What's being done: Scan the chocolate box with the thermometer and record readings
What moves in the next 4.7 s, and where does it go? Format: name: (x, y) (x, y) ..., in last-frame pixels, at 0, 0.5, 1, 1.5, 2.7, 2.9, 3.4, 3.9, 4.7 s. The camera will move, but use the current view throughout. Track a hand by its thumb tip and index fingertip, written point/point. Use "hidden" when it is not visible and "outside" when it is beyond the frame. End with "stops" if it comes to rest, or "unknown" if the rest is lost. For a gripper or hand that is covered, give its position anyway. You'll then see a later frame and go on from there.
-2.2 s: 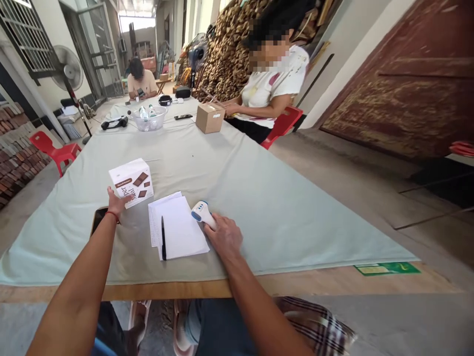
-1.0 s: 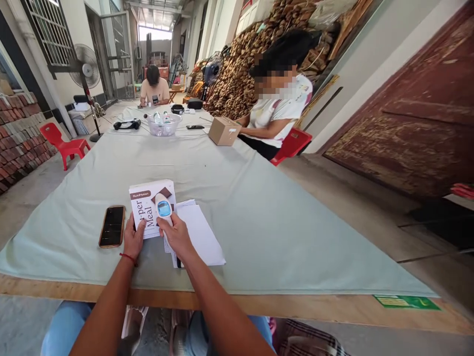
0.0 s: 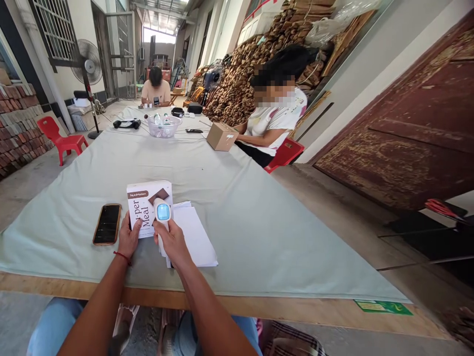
white chocolate box: (148, 206) (150, 206) (143, 192) (149, 193) stops
white and blue infrared thermometer: (163, 213) (183, 242) (217, 226) (243, 245) stops
black pen: (180, 251) (180, 251) (180, 251) (180, 251) (208, 273) (201, 268) stops
left hand: (141, 220)/(137, 211) (143, 217)/(138, 211) (138, 207)/(127, 199) (139, 217)/(128, 207) (170, 267)/(172, 249) stops
right hand: (154, 221)/(156, 230) (174, 250)/(169, 250) (214, 239)/(219, 227) (208, 235)/(207, 233) (186, 258)/(186, 258) (184, 261)/(181, 265) (181, 265)/(183, 267) stops

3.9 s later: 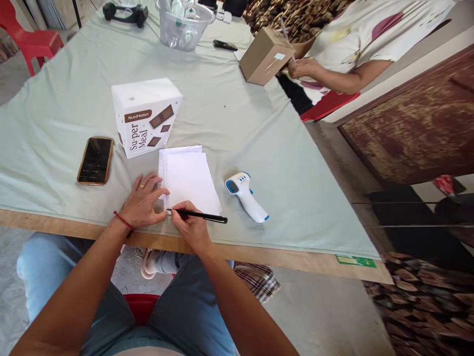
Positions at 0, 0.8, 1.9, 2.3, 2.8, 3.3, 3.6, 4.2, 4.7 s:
white chocolate box: (147, 118) (147, 118) (147, 118) (147, 118) (147, 118) (143, 106) (130, 95) (154, 136) (154, 137)
white and blue infrared thermometer: (246, 196) (246, 196) (246, 196) (246, 196) (237, 180) (233, 179) (239, 174) (170, 187) (168, 184)
black pen: (198, 215) (198, 215) (198, 214) (206, 222) (197, 185) stops
left hand: (164, 212)/(167, 196) (164, 212)/(168, 196) (163, 212)/(167, 195) (161, 212)/(165, 195) (159, 209)/(163, 193) (138, 134)/(116, 112) (128, 133)/(112, 124) (138, 158)/(132, 145) (138, 157)/(131, 144)
right hand: (173, 212)/(173, 213) (174, 212)/(173, 213) (175, 210)/(174, 213) (186, 203)/(181, 201) (233, 178)/(237, 166) (232, 192)/(240, 177) (233, 186)/(245, 171) (158, 189)/(157, 196) (156, 187)/(155, 197)

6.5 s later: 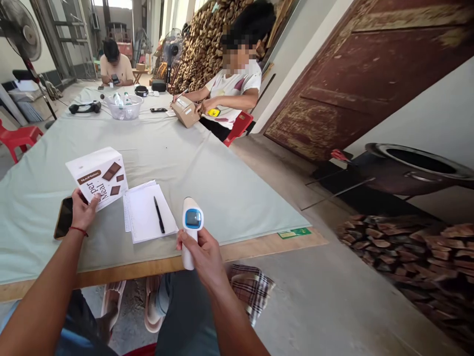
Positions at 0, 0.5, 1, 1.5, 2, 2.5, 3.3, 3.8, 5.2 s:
white and blue infrared thermometer: (192, 224) (189, 213) (172, 206) (172, 215) stops
black pen: (159, 215) (159, 215) (159, 215) (158, 213) (154, 240) (158, 243) (152, 244) (149, 245) (145, 243)
left hand: (100, 196)/(87, 189) (104, 202)/(91, 197) (130, 227)/(134, 223) (139, 244)/(139, 230) (139, 249)/(141, 231) stops
right hand: (180, 231)/(180, 235) (181, 223)/(184, 216) (177, 210)/(175, 206) (159, 221)/(151, 210) (147, 235)/(147, 233) (143, 243)/(143, 244) (143, 246)/(142, 250) (145, 246)/(143, 249) (146, 243)/(145, 246)

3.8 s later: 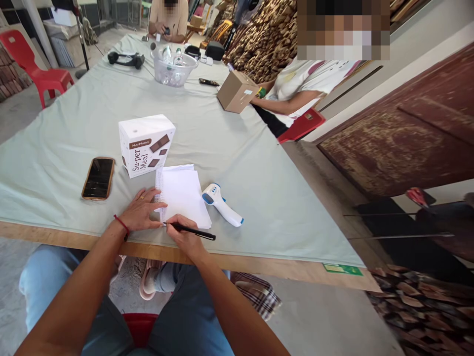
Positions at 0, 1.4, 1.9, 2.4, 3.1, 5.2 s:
white chocolate box: (147, 145) (147, 145) (147, 145) (147, 145) (139, 145) (154, 169)
white and blue infrared thermometer: (221, 205) (221, 205) (221, 205) (216, 195) (242, 189) (179, 178)
black pen: (190, 230) (195, 230) (195, 201) (189, 192) stops
left hand: (161, 226)/(166, 208) (160, 226)/(165, 207) (158, 226)/(164, 207) (154, 208)/(152, 196) (134, 168)/(122, 157) (146, 185)/(138, 171)
right hand: (171, 225)/(168, 228) (173, 223)/(171, 226) (196, 189)/(186, 176) (212, 206)/(221, 197) (219, 197)/(227, 189) (164, 187)/(167, 194)

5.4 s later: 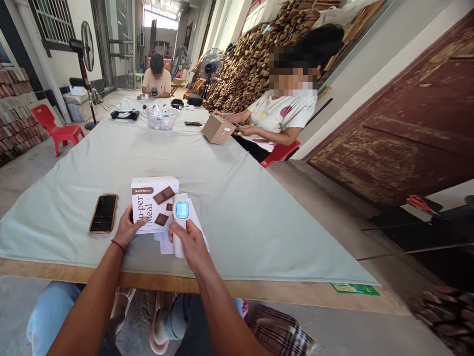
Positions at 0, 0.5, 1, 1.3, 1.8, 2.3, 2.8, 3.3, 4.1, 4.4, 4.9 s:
white chocolate box: (154, 204) (137, 175) (145, 181) stops
white and blue infrared thermometer: (181, 216) (240, 239) (237, 234) (209, 216) (216, 226) stops
black pen: (186, 220) (186, 220) (186, 220) (186, 220) (186, 220) (192, 219) (199, 241) (199, 260) (193, 256) stops
left hand: (148, 218)/(141, 206) (138, 192)/(122, 185) unknown
right hand: (171, 221)/(173, 229) (223, 242)/(220, 248) (224, 238)/(219, 231) (208, 228)/(212, 216) (186, 222)/(188, 217) (190, 231)/(185, 214) (193, 236)/(191, 232) (179, 248)/(176, 245) (173, 254)/(175, 258) stops

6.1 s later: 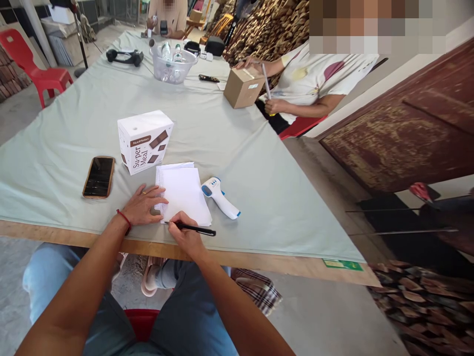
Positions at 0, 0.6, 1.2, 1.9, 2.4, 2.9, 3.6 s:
black pen: (190, 227) (192, 227) (205, 231) (220, 218) (203, 223) (202, 221) (211, 220)
stack of white paper sheets: (182, 193) (182, 193) (182, 193) (187, 189) (186, 187) (187, 185) (188, 182)
left hand: (161, 217)/(167, 205) (161, 218)/(167, 205) (159, 215)/(165, 203) (162, 210)/(156, 182) (160, 179)/(164, 167) (167, 165)/(168, 160) (168, 169)/(160, 167)
right hand: (171, 224)/(173, 228) (173, 223)/(174, 227) (185, 216)/(183, 218) (209, 207)/(204, 198) (191, 217)/(192, 209) (190, 215)/(192, 207) (203, 210)/(202, 202)

